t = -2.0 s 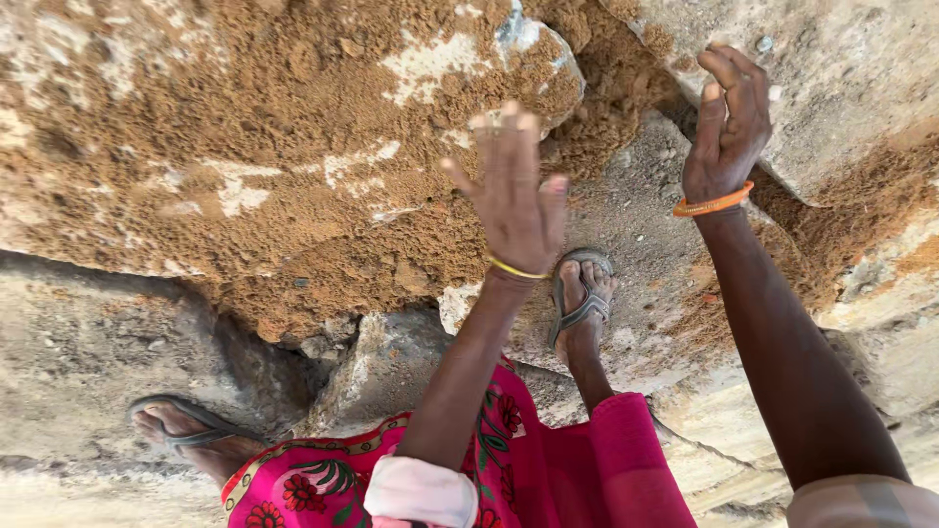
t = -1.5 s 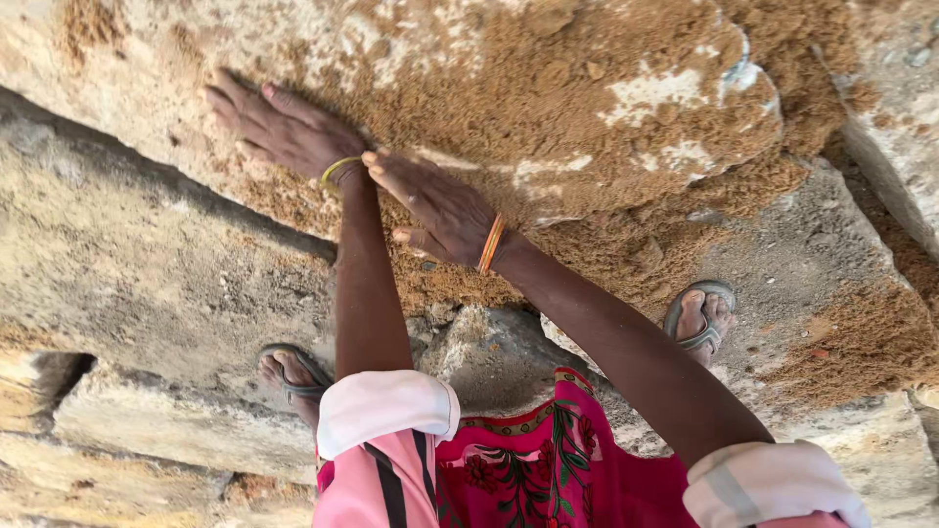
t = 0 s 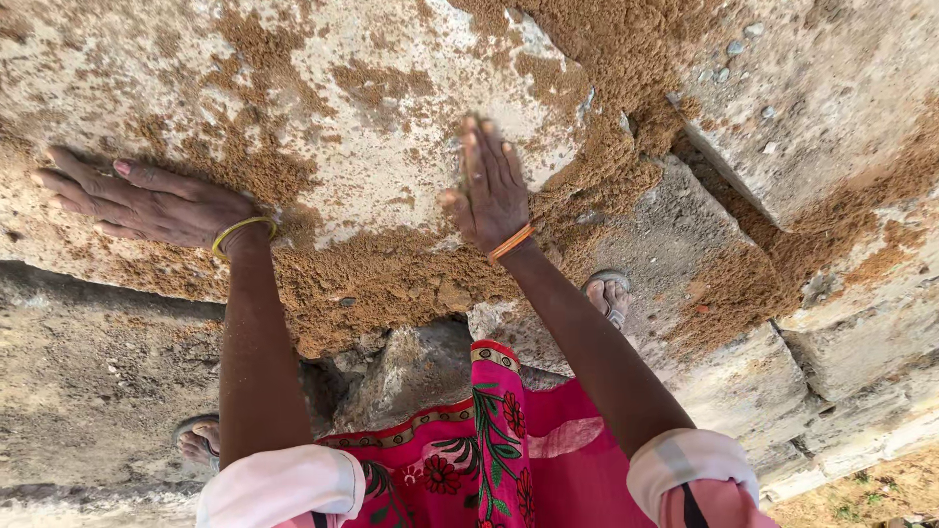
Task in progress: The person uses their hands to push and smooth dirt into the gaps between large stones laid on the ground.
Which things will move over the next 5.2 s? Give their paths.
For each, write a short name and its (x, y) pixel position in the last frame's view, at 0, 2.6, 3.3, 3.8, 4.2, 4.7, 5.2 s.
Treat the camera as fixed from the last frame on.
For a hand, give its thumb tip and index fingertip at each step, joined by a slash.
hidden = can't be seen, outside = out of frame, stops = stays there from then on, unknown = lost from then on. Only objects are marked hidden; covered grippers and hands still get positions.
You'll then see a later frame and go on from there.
loose brown dirt: (587, 132) (319, 326) (457, 271) (482, 267) (493, 252) (514, 243) (495, 256)
left hand: (130, 167)/(63, 159) (61, 165)/(28, 145) (318, 246)/(290, 203) (239, 199)/(168, 175) (234, 193)/(162, 163) (225, 193)/(156, 172) (234, 202)/(168, 177)
right hand: (442, 188)/(462, 129) (259, 328)/(213, 296) (408, 351)/(362, 314) (438, 318)/(423, 265) (538, 258)/(577, 254) (668, 150)/(702, 148) (480, 255)/(504, 236)

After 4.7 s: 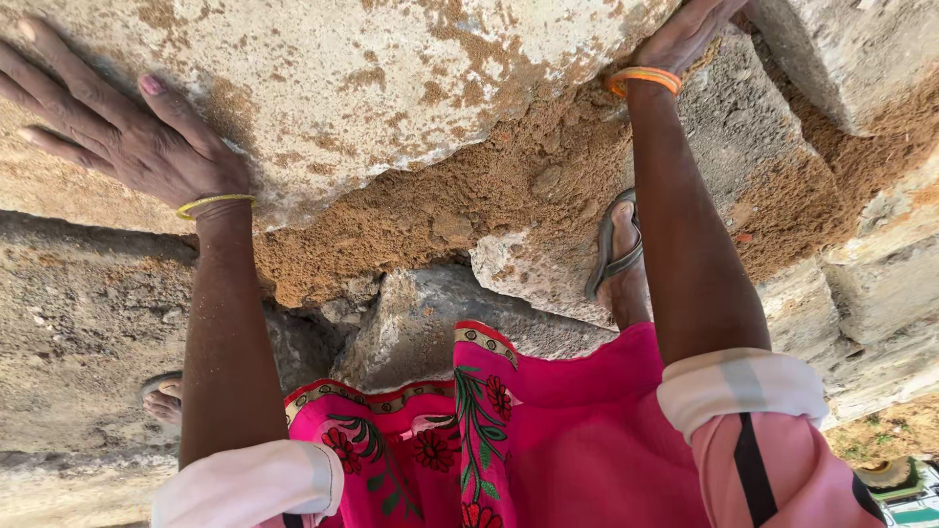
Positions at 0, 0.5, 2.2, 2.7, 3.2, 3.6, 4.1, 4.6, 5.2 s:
loose brown dirt: (528, 161) (507, 175) (539, 146) outside outside outside outside outside (473, 191)
left hand: (146, 78)/(42, 46) (158, 89)/(56, 49) (142, 90)/(44, 45) (154, 96)/(62, 47) (147, 77)/(54, 33) (155, 79)/(64, 34) (154, 95)/(64, 61) unknown
right hand: (734, 7)/(775, 10) (488, 169)/(517, 148) (707, 16)/(754, 1) outside outside outside unknown

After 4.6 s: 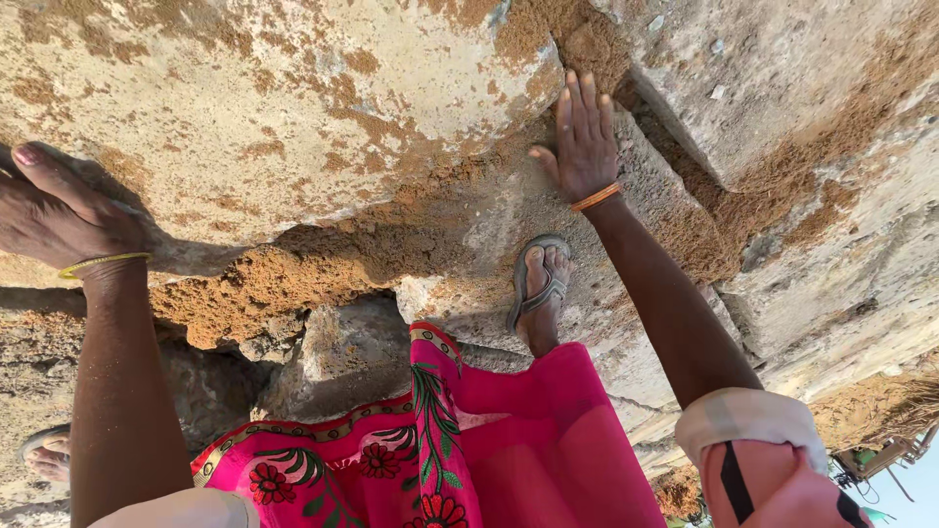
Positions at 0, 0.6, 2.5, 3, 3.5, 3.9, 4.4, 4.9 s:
loose brown dirt: (587, 51) (392, 238) (272, 288) (271, 290) (308, 272) (299, 306) stops
right hand: (545, 146)/(568, 85) (560, 111)/(575, 52) (243, 338)/(275, 281) (273, 342)/(316, 300) (281, 317)/(312, 265) (435, 296)/(439, 263) (743, 421)/(729, 398) (847, 430)/(839, 413)

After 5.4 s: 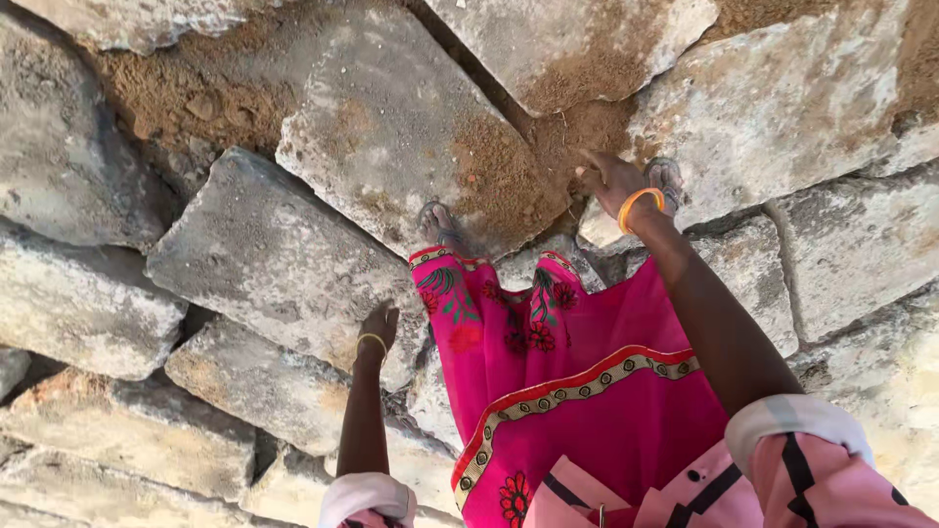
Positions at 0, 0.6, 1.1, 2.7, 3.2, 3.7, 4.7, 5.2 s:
loose brown dirt: (536, 161) (536, 161) (536, 161) (553, 129) (585, 130) (601, 127) (587, 152) (578, 147)
left hand: (396, 305)/(390, 297) (525, 292)/(518, 284) (505, 288)/(497, 281) (479, 188)/(453, 186) (579, 142)/(559, 121) (599, 143)/(573, 131) (587, 206)/(563, 188) (465, 231)/(447, 233)
right hand: (584, 181)/(586, 160) (784, 156)/(791, 145) (534, 238)/(530, 219) (614, 52)/(610, 25) (593, 132)/(574, 116) (629, 88)/(617, 66) (596, 223)/(602, 197) (510, 242)/(489, 226)

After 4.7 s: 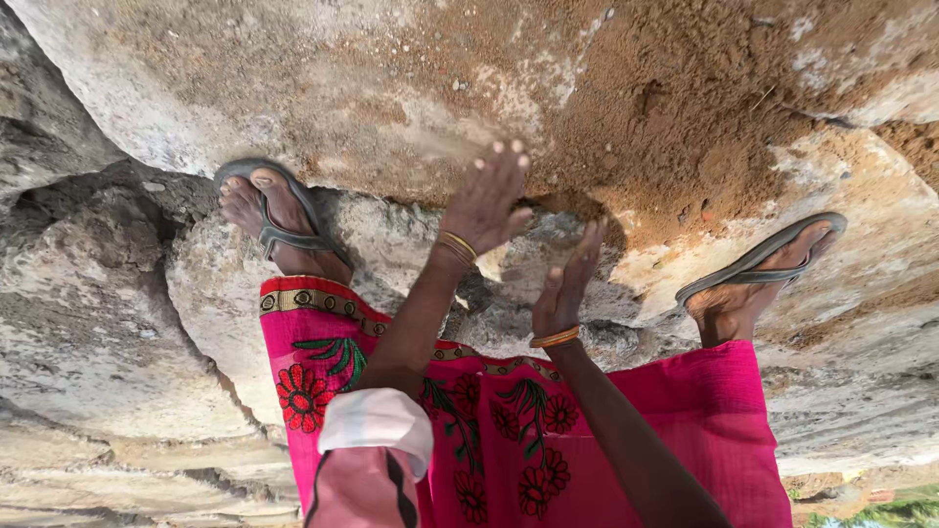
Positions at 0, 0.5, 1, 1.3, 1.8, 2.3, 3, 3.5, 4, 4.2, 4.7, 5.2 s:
loose brown dirt: (660, 132) (670, 110) (675, 17) outside outside (651, 71) (662, 130) stops
left hand: (539, 209)/(530, 147) (275, 59)/(212, 19) outside outside outside outside (237, 155)/(234, 144) outside outside outside outside outside
right hand: (560, 269)/(592, 225) (370, 171)/(347, 99) outside outside outside unknown

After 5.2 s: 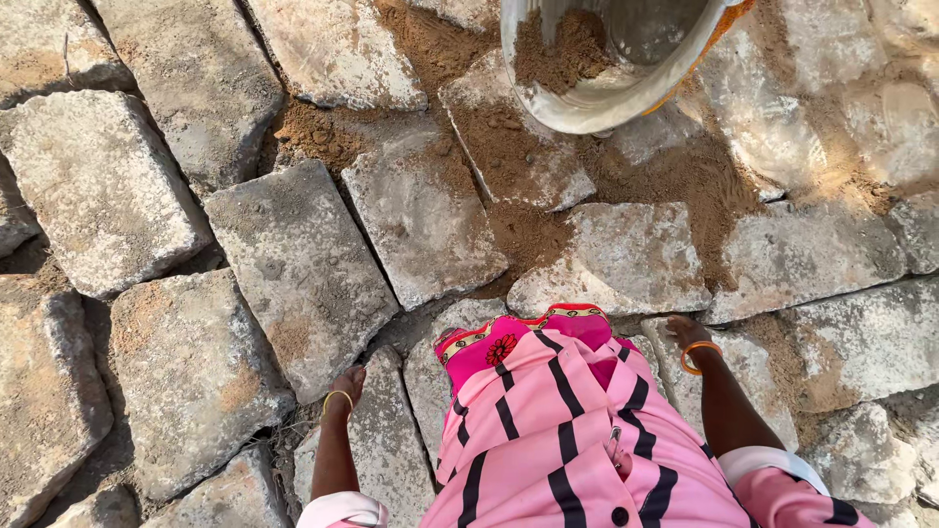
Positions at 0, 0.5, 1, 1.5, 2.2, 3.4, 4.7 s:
left hand: (372, 362)/(366, 356) (367, 381)/(365, 384) (365, 367)/(362, 366) (368, 365)/(365, 366) (431, 311)/(426, 310) (426, 214)/(420, 223) (434, 154)/(423, 153)
right hand: (659, 304)/(653, 301) (658, 307)/(656, 305) (667, 321)/(665, 318) (681, 328)/(680, 326) (699, 262)/(692, 267) (692, 149)/(683, 156) (542, 79)/(542, 77)

